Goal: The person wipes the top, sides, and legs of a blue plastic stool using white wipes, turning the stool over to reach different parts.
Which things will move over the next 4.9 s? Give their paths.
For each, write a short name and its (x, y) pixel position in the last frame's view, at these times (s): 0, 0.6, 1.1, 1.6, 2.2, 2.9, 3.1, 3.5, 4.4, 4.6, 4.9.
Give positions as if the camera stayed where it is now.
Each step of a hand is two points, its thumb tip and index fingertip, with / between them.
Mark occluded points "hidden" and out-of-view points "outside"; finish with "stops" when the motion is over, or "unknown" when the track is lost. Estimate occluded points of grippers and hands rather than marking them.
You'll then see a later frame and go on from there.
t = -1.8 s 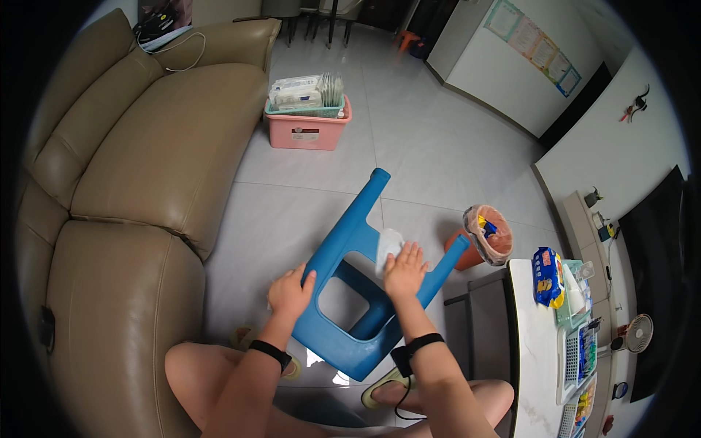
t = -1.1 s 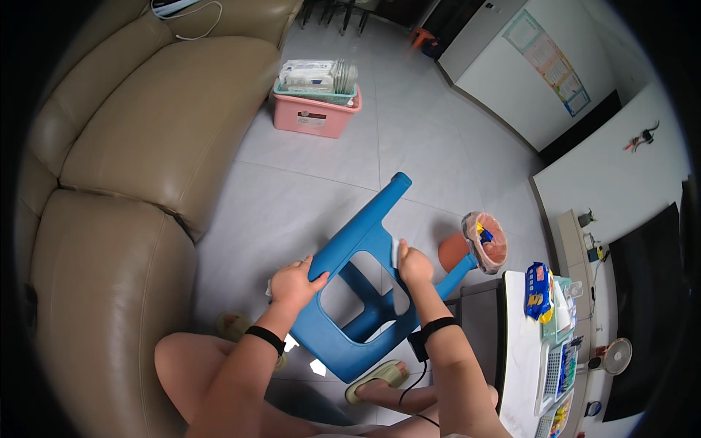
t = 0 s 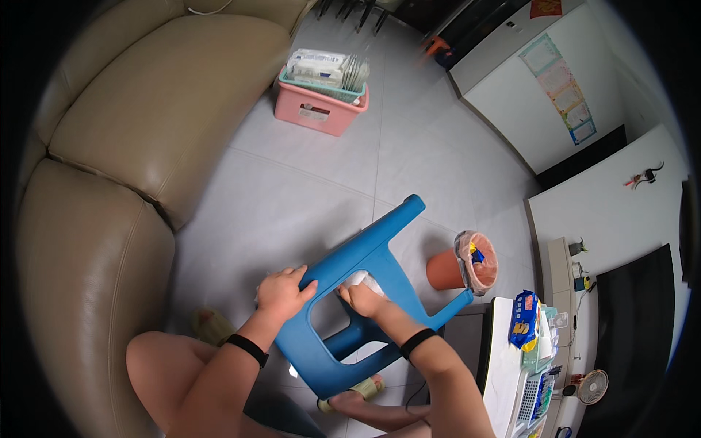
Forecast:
blue plastic stool: (361, 307) (366, 310) (372, 306) (370, 308) (368, 313) (374, 314) (376, 309) (369, 307) (374, 312) stops
white wipe: (365, 284) (378, 300) (409, 225) (369, 256) (304, 317) (336, 295) (326, 322) (322, 326) (335, 334) (345, 352) (364, 316)
crumpled white wipe: (262, 297) (268, 296) (272, 295) (273, 289) (285, 317) (299, 346) (287, 323) (307, 314) (318, 312) (321, 314) (313, 315)
left hand: (318, 284)/(306, 267) (324, 283)/(313, 268) (323, 282)/(315, 271) (318, 273)/(311, 264) (325, 344)/(317, 335) (301, 320)/(298, 321) (281, 310)/(279, 292) (303, 316)/(317, 295) (309, 317)/(320, 290) (311, 317)/(321, 291) (313, 314)/(307, 279)
right hand: (343, 294)/(346, 286) (364, 317)/(365, 295) (395, 214)/(399, 210) (347, 262)/(353, 238) (283, 298)/(294, 298) (315, 319)/(329, 292) (317, 320)/(349, 308) (325, 302)/(333, 316) (332, 314)/(348, 326) (337, 340)/(360, 336) (367, 323)/(372, 320)

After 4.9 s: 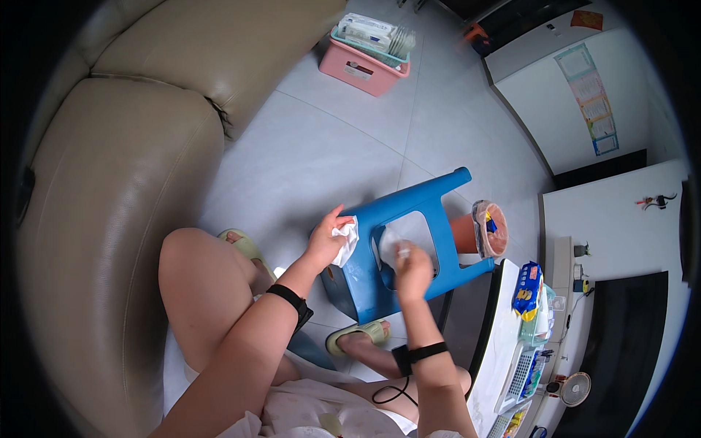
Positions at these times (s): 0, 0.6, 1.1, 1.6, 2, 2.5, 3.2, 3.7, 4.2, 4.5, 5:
white wipe: (393, 246) (368, 257) (372, 259) (381, 279) (362, 225) (430, 203) (452, 218) (434, 249) (368, 242) (376, 279) (436, 277)
crumpled white wipe: (345, 241) (345, 236) (345, 238) (341, 232) (343, 226) (340, 217) (337, 218) (342, 222) (344, 219) (340, 218) (336, 215)
left hand: (346, 240)/(345, 207) (347, 238)/(345, 207) (342, 237)/(348, 214) (334, 229)/(349, 213) (336, 233)/(347, 215) (360, 241)/(362, 220) (362, 241)/(360, 223) (367, 243)/(365, 225) (361, 238)/(366, 223) (357, 238)/(364, 222) (350, 235)/(355, 219)
right hand: (396, 253)/(400, 252) (336, 275)/(343, 252) (368, 266)/(375, 251) (381, 282)/(382, 279) (373, 229)/(365, 230) (413, 210)/(423, 200) (442, 232)/(440, 226) (423, 272)/(428, 264) (369, 237)/(359, 242) (381, 282)/(380, 281) (423, 292)/(428, 276)

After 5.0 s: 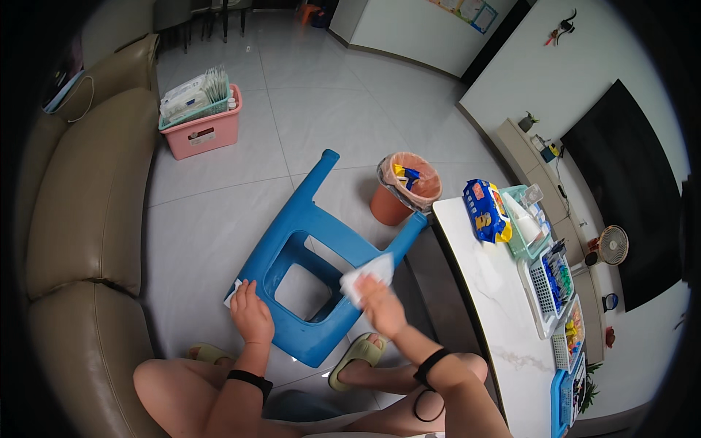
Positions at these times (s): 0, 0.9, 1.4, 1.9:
blue plastic stool: (315, 267) (312, 265) (288, 273) (224, 251)
white wipe: (367, 278) (289, 309) (278, 264) hidden
crumpled white wipe: (233, 292) (234, 292) (149, 290) (127, 282)
left hand: (257, 300)/(252, 284) (238, 296)/(233, 280) (133, 281)/(134, 259) (117, 282)/(110, 256)
right hand: (366, 300)/(358, 284) (293, 311)/(295, 305) (276, 267)/(284, 269) (308, 216)/(289, 222)

